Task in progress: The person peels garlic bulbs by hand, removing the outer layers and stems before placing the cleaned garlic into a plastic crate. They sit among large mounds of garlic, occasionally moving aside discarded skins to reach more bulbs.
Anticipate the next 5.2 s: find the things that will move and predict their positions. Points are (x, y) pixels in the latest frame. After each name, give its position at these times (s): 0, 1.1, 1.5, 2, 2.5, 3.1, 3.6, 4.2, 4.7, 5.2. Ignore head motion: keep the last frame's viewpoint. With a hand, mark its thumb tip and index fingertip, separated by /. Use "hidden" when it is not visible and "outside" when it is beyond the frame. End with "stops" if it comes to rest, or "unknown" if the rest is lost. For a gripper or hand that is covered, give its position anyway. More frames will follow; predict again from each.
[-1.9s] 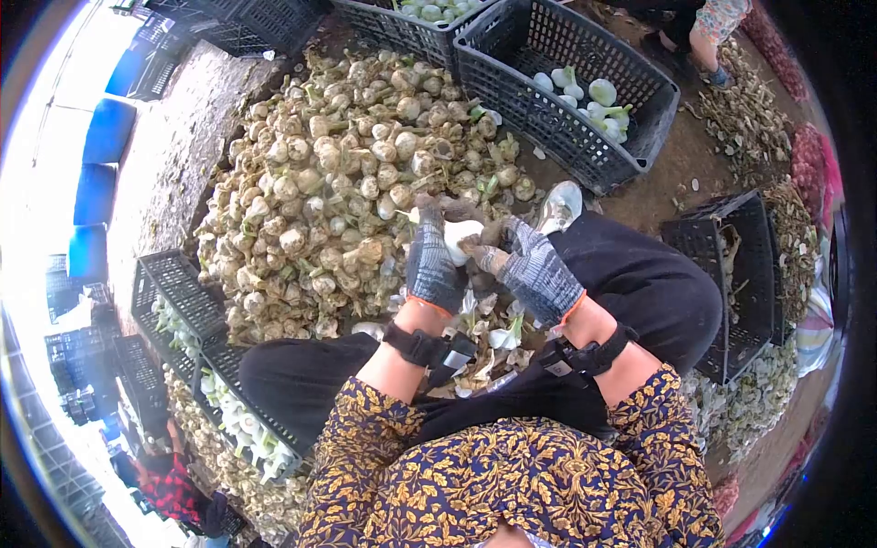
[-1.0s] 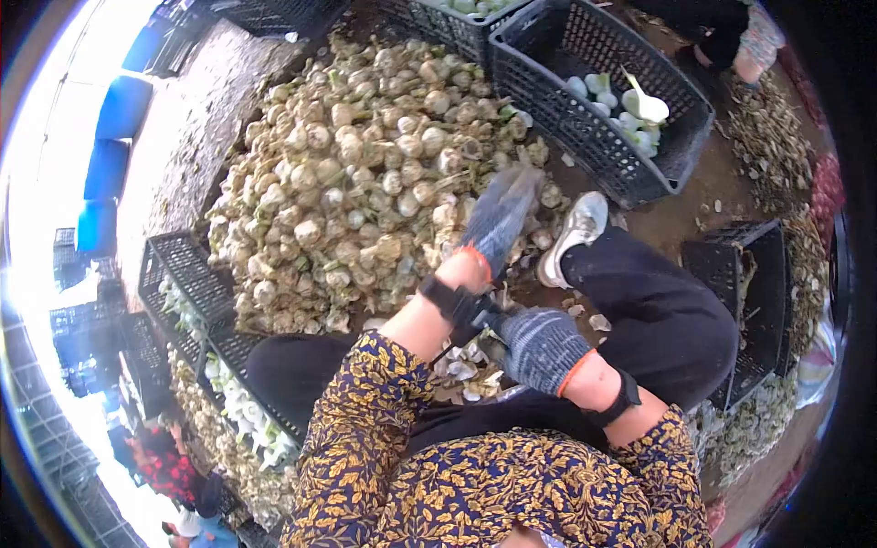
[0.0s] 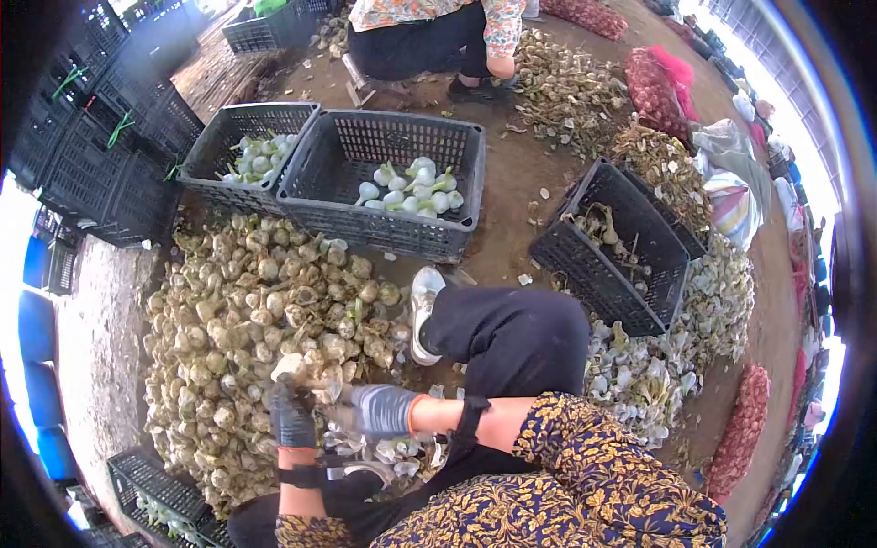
garlic bulb: (292, 371) (319, 408) (326, 408) (334, 409) (334, 412) (332, 405) (346, 401) (333, 414) (299, 430) (331, 428)
left hand: (286, 376)/(292, 370) (313, 406)/(298, 393) (311, 409)/(303, 395) (309, 404)/(317, 388) (302, 405)/(323, 391) (318, 410)/(320, 391) (323, 402)/(336, 385) (318, 405)/(322, 392) (270, 420)/(285, 406) (304, 421)/(327, 403)
right hand: (341, 423)/(350, 415) (332, 398)/(335, 391) (356, 403)/(344, 396) (353, 406)/(342, 392) (353, 410)/(340, 398) (352, 388)/(351, 367) (360, 387)/(359, 378) (349, 395)/(343, 379) (368, 429)/(375, 411) (334, 427)/(347, 411)

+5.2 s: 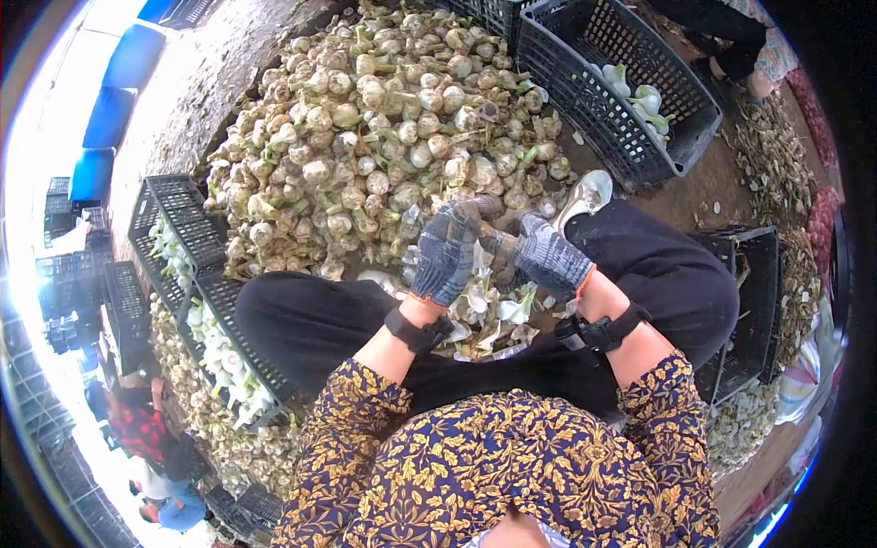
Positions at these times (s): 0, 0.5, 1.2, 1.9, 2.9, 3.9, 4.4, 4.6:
garlic bulb: (473, 238) (475, 248) (458, 217) (476, 230) (629, 93) (666, 130) stops
garlic bulb: hidden hidden hidden hidden hidden (482, 201) (481, 233) (481, 234)
left hand: (469, 208)/(491, 209) (470, 214)/(485, 216) (420, 194)/(448, 188) (470, 213)/(468, 195) (542, 88)/(559, 96) (492, 207)/(479, 198) (473, 223)/(477, 204) (472, 220)/(476, 203)
right hand: (482, 238)/(493, 234) (493, 251)/(499, 234) (523, 224)/(525, 213) (499, 238)/(504, 221) (510, 301)/(512, 290) (503, 231)/(514, 198) (499, 228)/(507, 219) (502, 233)/(508, 221)

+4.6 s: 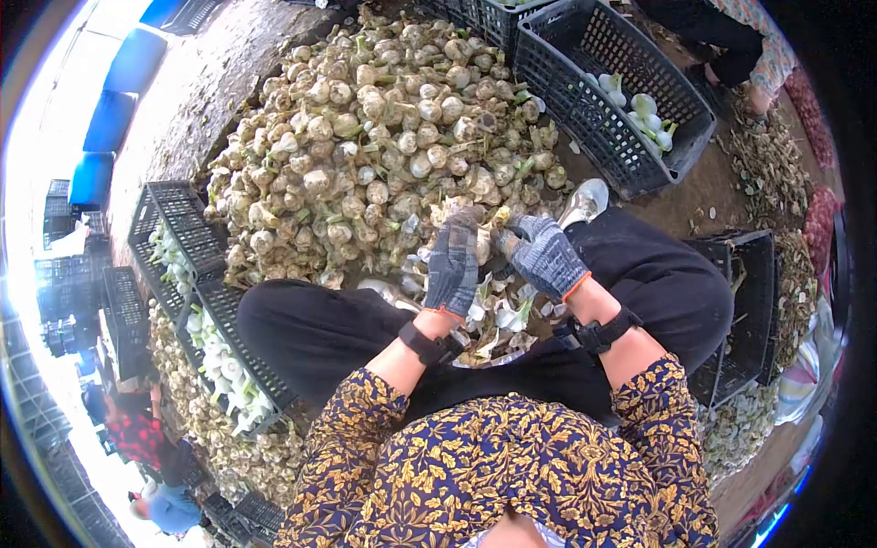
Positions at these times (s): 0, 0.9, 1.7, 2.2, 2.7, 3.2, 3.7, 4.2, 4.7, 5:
garlic bulb: (480, 242) (480, 228) (491, 225) (480, 230) (498, 212) (443, 222) (475, 240) (470, 244) (477, 241) (451, 220)
left hand: (471, 230)/(475, 213) (481, 225)/(475, 208) (484, 226)/(487, 206) (483, 223)/(483, 210) (471, 197)/(496, 189) (408, 195)/(436, 192) (467, 221)/(477, 212) (460, 232)/(455, 214) (462, 221)/(469, 211) (422, 199)/(434, 187)
right hand: (500, 241)/(507, 230) (509, 228)/(515, 213) (519, 222)/(513, 218) (509, 227)/(507, 221) (561, 196)/(539, 194) (496, 272)/(499, 254) (485, 248)/(493, 247) (506, 234)/(511, 225) (496, 245)/(509, 240) (531, 209)/(537, 204)

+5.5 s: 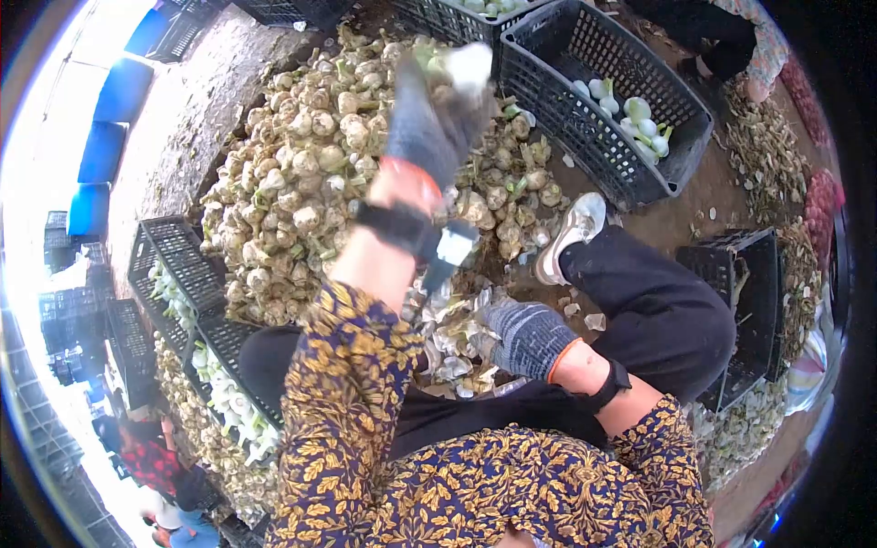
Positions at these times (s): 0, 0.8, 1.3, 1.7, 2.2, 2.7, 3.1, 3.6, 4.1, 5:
garlic bulb: hidden (418, 162) (459, 272) (471, 292) (466, 299) (472, 297) (465, 282) (463, 275) (431, 282) (462, 302)
left hand: (408, 62)/(458, 71) (448, 184)/(436, 177) (444, 244)/(446, 226) (460, 285)/(452, 251) (447, 283)/(453, 257) (451, 265)/(453, 243) (466, 278)/(473, 261) (448, 256)/(462, 251) (400, 260)/(426, 257) (456, 282)/(468, 272)
right hand: (480, 342)/(488, 321) (477, 341)/(481, 330) (485, 273)/(490, 256) (495, 282)/(494, 271) (490, 298)/(487, 280) (499, 286)/(499, 271) (502, 271)/(497, 264) (502, 265)/(493, 257) (479, 300)/(480, 286) (473, 301)/(480, 299)

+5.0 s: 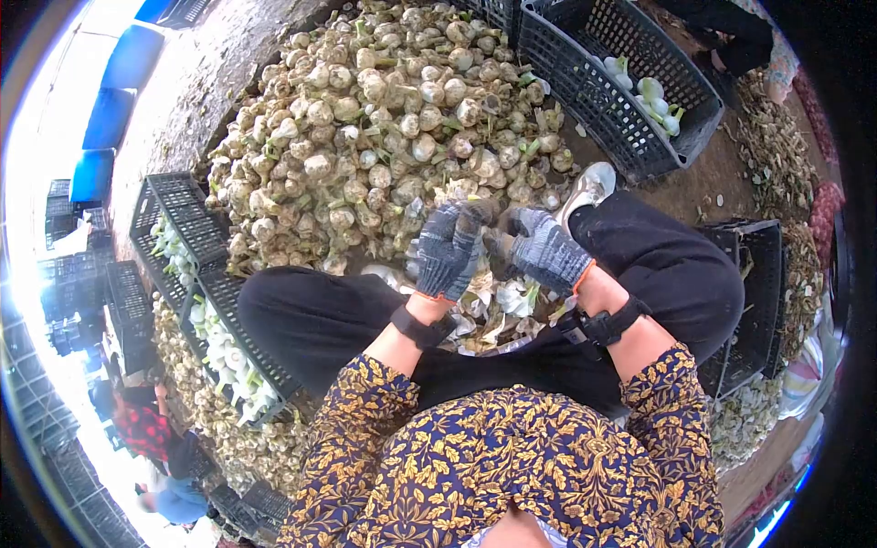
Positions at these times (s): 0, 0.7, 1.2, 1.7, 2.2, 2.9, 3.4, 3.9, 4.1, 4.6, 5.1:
garlic bulb: (477, 238) (472, 209) (447, 177) hidden hidden hidden hidden hidden hidden hidden hidden
garlic bulb: hidden hidden hidden (465, 143) (458, 138) (492, 212) (488, 216) (492, 217) (488, 214) (495, 216) (491, 224)
left hand: (472, 214)/(484, 208) (446, 190)/(459, 186) (432, 157)/(442, 158) (482, 147)/(462, 130) (464, 137)/(443, 121) (487, 200)/(482, 185) (491, 210)/(485, 191) (480, 196)/(499, 203) (498, 215)/(478, 190) (493, 213)/(499, 197) (496, 215)/(498, 206)
right hand: (488, 236)/(494, 239) (532, 197)/(532, 171) (497, 304)/(502, 285) (495, 305)/(490, 277) (493, 285)/(496, 275) (521, 212)/(511, 195) (520, 220)/(509, 205) (524, 207)/(525, 205) (522, 211)/(528, 204) (528, 209)/(518, 199) (522, 207)/(515, 207)

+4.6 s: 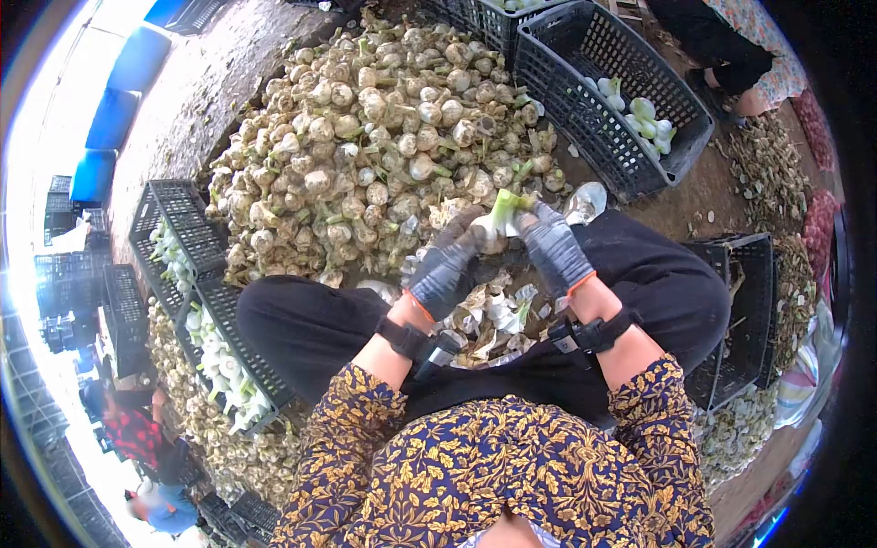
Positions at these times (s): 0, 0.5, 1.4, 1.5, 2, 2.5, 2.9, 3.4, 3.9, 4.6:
garlic bulb: (486, 233) (482, 241) (426, 215) (425, 221) (470, 247) (469, 247) (477, 239) (466, 222) (441, 215) (476, 238)
left hand: (484, 229)/(491, 215) (487, 232)/(489, 223) (394, 199)/(418, 194) (390, 199)/(417, 198) (458, 220)/(476, 216) (458, 220)/(473, 214) (462, 214)/(469, 212) (437, 210)/(448, 201) (408, 191)/(423, 181) (458, 205)/(468, 199)
right hand: (518, 227)/(509, 217) (513, 224)/(506, 225) (516, 247)/(508, 232) (501, 275)/(495, 255) (478, 241)/(484, 258) (485, 247)/(485, 249) (503, 236)/(509, 229) (538, 207)/(534, 190) (506, 261)/(503, 239) (491, 238)/(495, 234)

